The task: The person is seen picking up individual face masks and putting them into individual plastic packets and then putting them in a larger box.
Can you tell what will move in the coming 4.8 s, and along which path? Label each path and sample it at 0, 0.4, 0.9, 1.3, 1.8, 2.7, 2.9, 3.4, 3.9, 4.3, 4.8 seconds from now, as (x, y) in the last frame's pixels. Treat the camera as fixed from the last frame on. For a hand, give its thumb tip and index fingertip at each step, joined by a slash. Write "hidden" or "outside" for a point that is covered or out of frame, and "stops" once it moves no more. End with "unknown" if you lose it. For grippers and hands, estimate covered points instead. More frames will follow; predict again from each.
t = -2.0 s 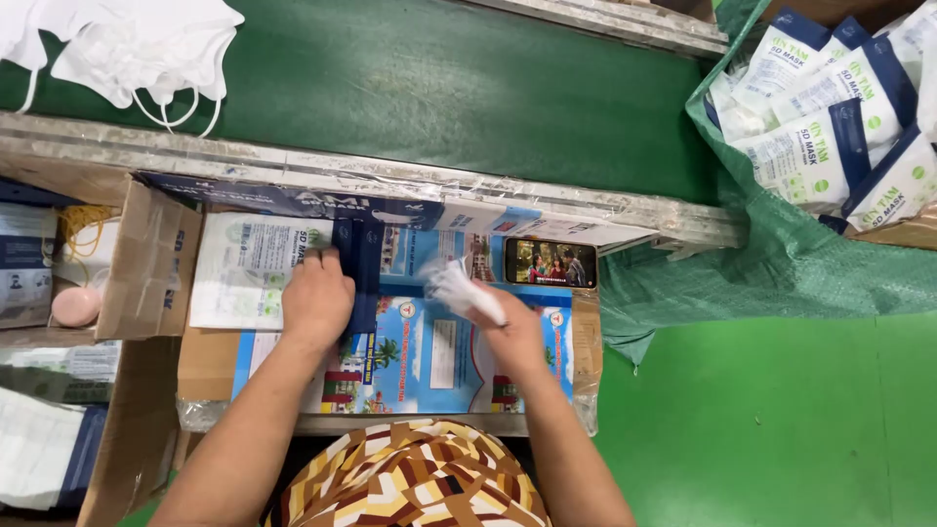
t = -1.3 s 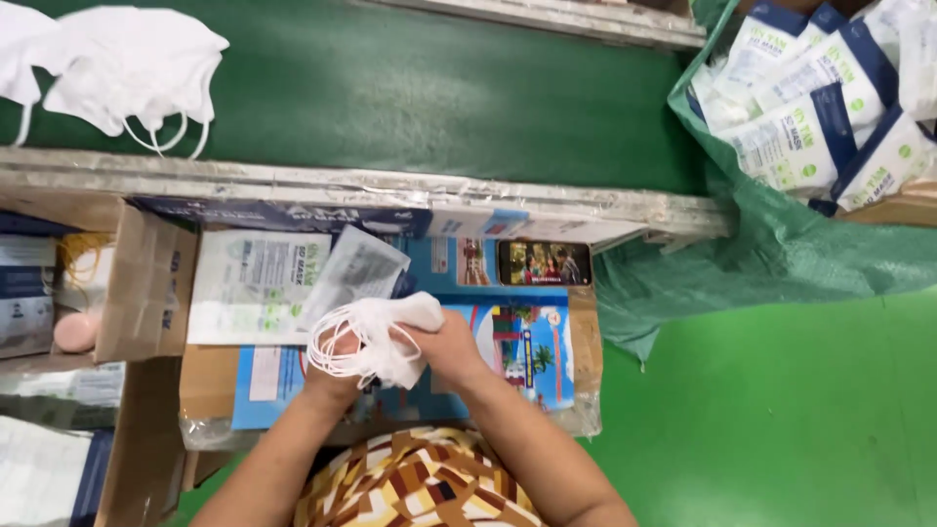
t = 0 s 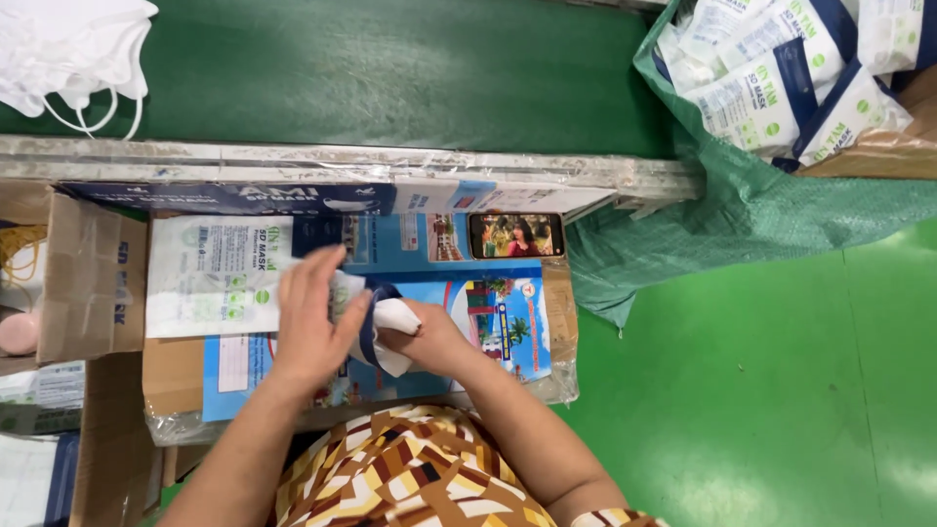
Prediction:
stack of white face masks: (73, 51) (73, 51) (73, 51) (73, 51) (73, 51) (73, 51) (73, 51) (353, 193) (392, 305) (396, 301) (490, 341)
white and navy plastic mask packet: (351, 315) (366, 344) (365, 340) (361, 356) (370, 347) (503, 169) outside outside outside outside hidden
left hand: (363, 294)/(350, 272) (364, 302)/(360, 299) (344, 296)/(340, 296) (365, 336)/(360, 316) (359, 334)/(361, 318) (285, 221)/(258, 183) (311, 129)/(226, 38) (330, 231)/(336, 200) (378, 347)/(387, 265) (384, 331)/(396, 270) (315, 278)/(303, 262)
right hand: (379, 337)/(378, 322) (384, 347)/(390, 335) (377, 361)/(375, 322) (389, 354)/(385, 338) (397, 330)/(389, 322) (562, 226)/(552, 240) (584, 219)/(567, 206) (469, 253)/(482, 190) (400, 337)/(418, 268) (386, 335)/(390, 289) (460, 287)/(449, 280)

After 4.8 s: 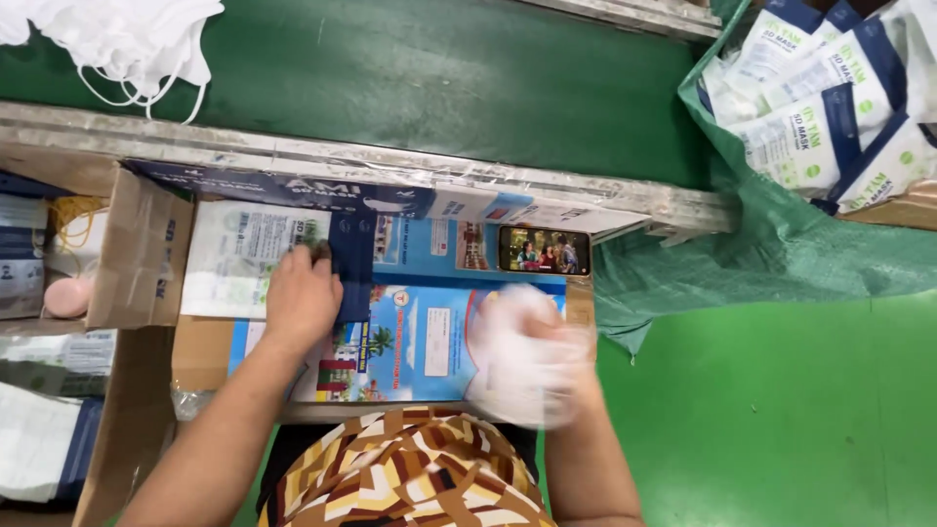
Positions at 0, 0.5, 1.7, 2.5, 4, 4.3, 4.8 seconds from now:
stack of white face masks: (520, 359) (415, 311) hidden hidden hidden hidden hidden
stack of white face masks: (132, 35) (132, 35) (132, 35) (132, 35) (377, 265) (401, 284) (405, 313)
white and navy plastic mask packet: (271, 261) (272, 272) (389, 364) (410, 342) (915, 142) stops
left hand: (339, 281)/(329, 264) (314, 273)/(305, 258) (398, 311)/(394, 309) (395, 296)/(387, 294) (351, 275)/(361, 261) (372, 308)/(385, 291) (385, 338)/(361, 253)
right hand: (482, 302)/(471, 294) (432, 331)/(423, 301) (404, 367)/(396, 359) (433, 326)/(438, 324) (424, 340)/(426, 327) (437, 305)/(441, 293) (425, 325)/(440, 282)

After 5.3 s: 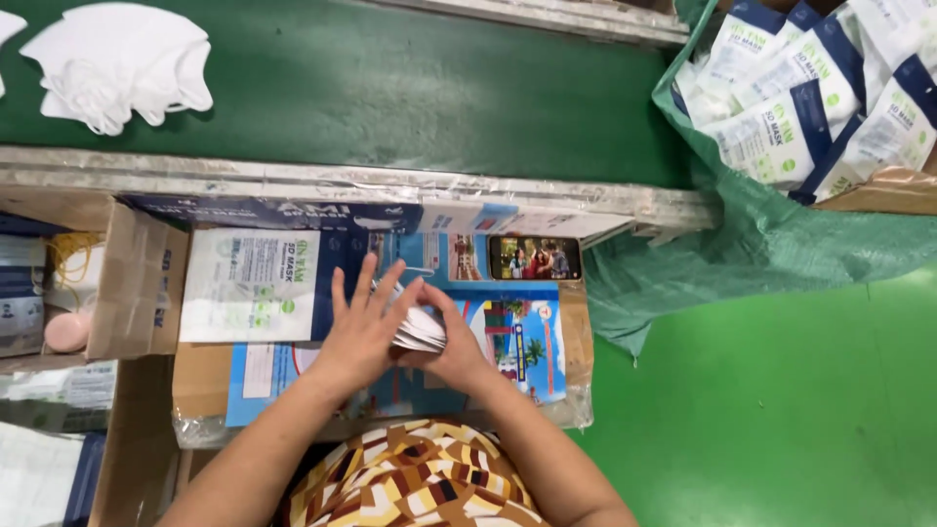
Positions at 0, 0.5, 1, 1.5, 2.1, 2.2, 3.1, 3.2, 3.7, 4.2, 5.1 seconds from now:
stack of white face masks: (417, 325) (462, 370) (418, 308) (431, 298) (415, 332) hidden hidden hidden hidden hidden hidden
stack of white face masks: (120, 62) (120, 62) (120, 62) (120, 62) (120, 62) (120, 62) (120, 62) (120, 62) (120, 62) (120, 62) (405, 238)
white and navy plastic mask packet: (268, 285) (268, 285) (269, 283) (353, 290) (383, 353) (380, 359) (389, 359) (391, 366) (864, 53) stops
large cardboard box in green woven sack: (817, 129) (817, 129) (817, 129) (817, 129) (817, 129) (817, 129) (817, 129) (817, 129) (817, 129) (899, 85) (740, 137)
left hand: (403, 356)/(420, 282) (335, 293)/(329, 262) (316, 275)/(308, 269) (381, 325)/(371, 322) (378, 310)/(380, 310) (407, 331)/(408, 327) (386, 340)/(391, 325) (384, 341)/(390, 326) (359, 321)/(360, 296) (315, 245)/(311, 223) (372, 282)/(379, 247)
right hand: (399, 358)/(424, 291) (477, 344)/(459, 338) (441, 334)/(432, 302) (413, 305)/(423, 296) (410, 361)/(400, 342) (408, 381)/(409, 372) (407, 338)/(403, 329) (408, 338)/(402, 329) (714, 184)/(761, 159) (715, 249)/(728, 236) (420, 280)/(420, 243)

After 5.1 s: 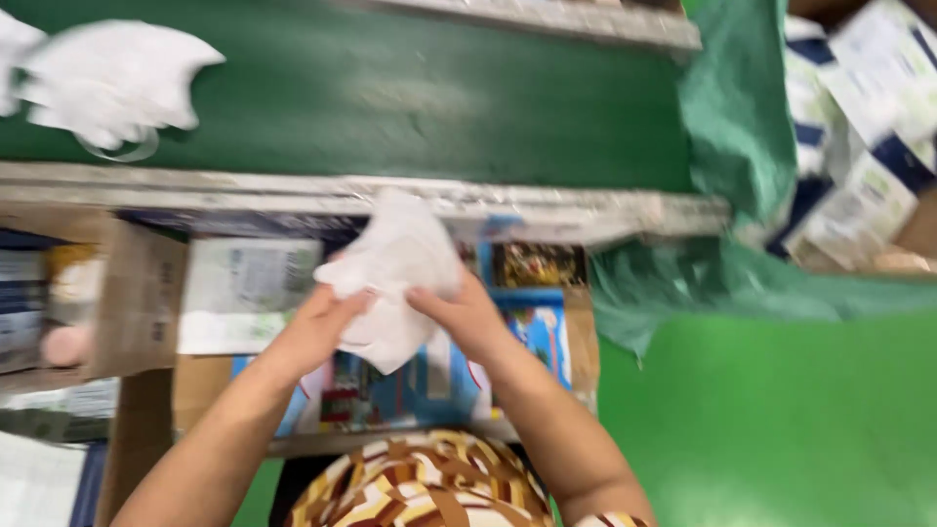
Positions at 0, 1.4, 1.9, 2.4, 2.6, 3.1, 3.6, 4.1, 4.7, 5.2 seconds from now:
stack of white face masks: (392, 278) (369, 358) (385, 349) (528, 420) (439, 317) (367, 349) (371, 344) hidden hidden hidden
white and navy plastic mask packet: (261, 296) (261, 296) (261, 296) (261, 296) (243, 299) (290, 307) (344, 380) (351, 375) (364, 388) (390, 369)
left hand: (362, 298)/(369, 260) (352, 360)/(365, 342) (367, 337)/(373, 295) (307, 302)/(297, 271) (314, 301)/(305, 280) (355, 340)/(345, 333) (337, 320)/(321, 287) (345, 321)/(339, 327) (368, 354)/(369, 341) (383, 337)/(381, 326)
right hand: (412, 296)/(411, 256) (399, 392)/(431, 290) (383, 372)/(389, 322) (487, 374)/(474, 377) (431, 342)/(430, 317) (379, 345)/(383, 326) (371, 388)/(360, 361) (380, 377)/(370, 366) (399, 358)/(395, 351) (425, 346)/(435, 345)

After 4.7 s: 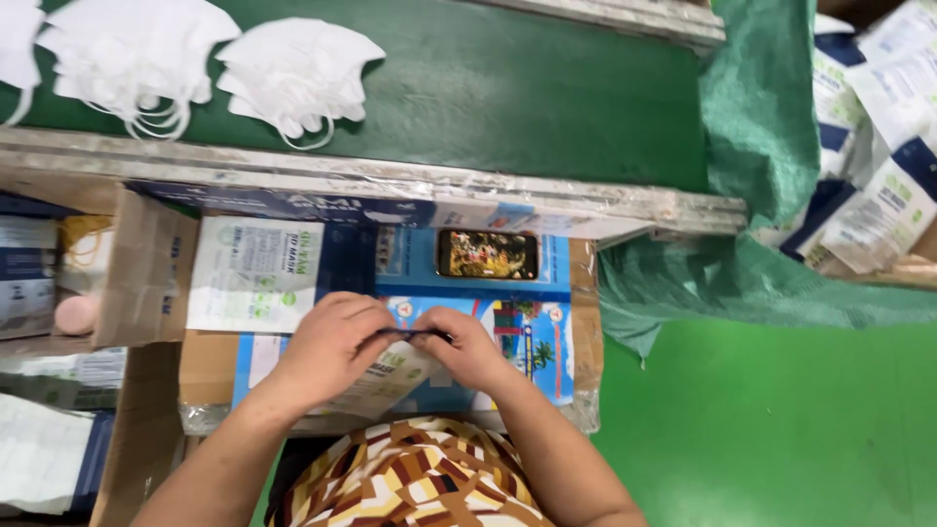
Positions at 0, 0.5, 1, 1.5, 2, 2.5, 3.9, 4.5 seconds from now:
stack of white face masks: (300, 73) (300, 73) (306, 48) (402, 292) (397, 321) (559, 389) (403, 326) hidden
white and navy plastic mask packet: (384, 372) (412, 355) hidden hidden hidden hidden hidden hidden
white and navy plastic mask packet: (275, 275) (275, 275) (275, 275) (275, 275) (275, 275) (275, 275) (372, 374) (397, 379)
left hand: (388, 339)/(390, 327) (404, 323)/(402, 312) (336, 108)/(316, 46) (390, 334)/(389, 272) (402, 340)/(413, 292) (332, 288)/(323, 261) (366, 311)/(362, 311) (394, 354)/(394, 338)
right hand: (416, 345)/(412, 339) (442, 336)/(452, 335) (592, 276)/(586, 260) (430, 314)/(437, 283) (403, 352)/(406, 310) (477, 333)/(464, 322) (413, 362)/(402, 346) (408, 349)/(407, 341)

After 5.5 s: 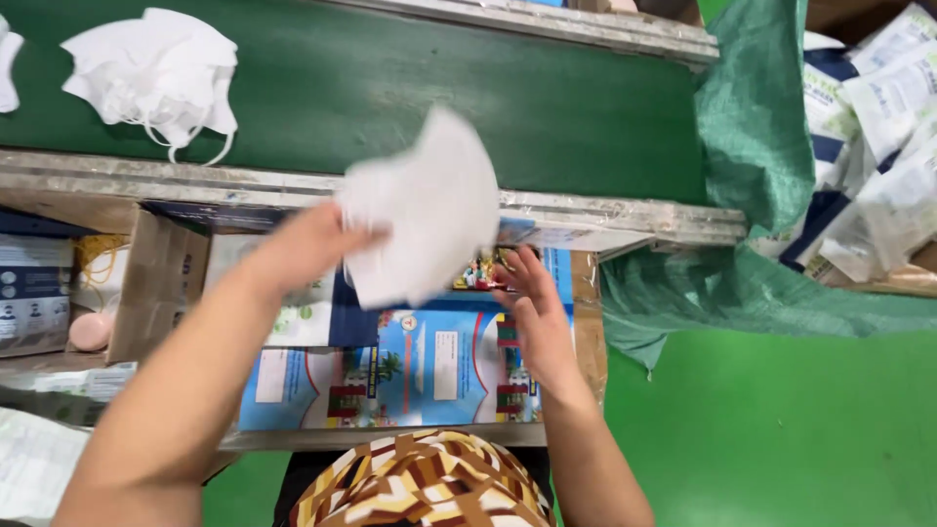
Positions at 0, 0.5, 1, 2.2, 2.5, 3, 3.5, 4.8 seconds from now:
stack of white face masks: (422, 209) (402, 344) (416, 344) (397, 343) (416, 332) hidden hidden hidden
stack of white face masks: (154, 73) (154, 73) (154, 73) (154, 73) (154, 73) (154, 73) (154, 73) (177, 43)
white and navy plastic mask packet: (300, 305) (300, 305) (300, 305) (346, 288) (344, 324) (378, 383) (374, 386) hidden
left hand: (384, 237)/(397, 221) (391, 374)/(404, 292) (407, 373)/(428, 310) (383, 337)/(371, 333) (394, 345)/(382, 345) (374, 328)/(373, 329) (397, 356)/(393, 346) (198, 93)/(203, 68)
right hand: (519, 293)/(523, 252) (408, 372)/(435, 297) (407, 366)/(413, 328) (412, 343)/(415, 328) (404, 359)/(399, 346) (406, 381)/(399, 372) (408, 366)/(408, 345) (517, 326)/(507, 320)

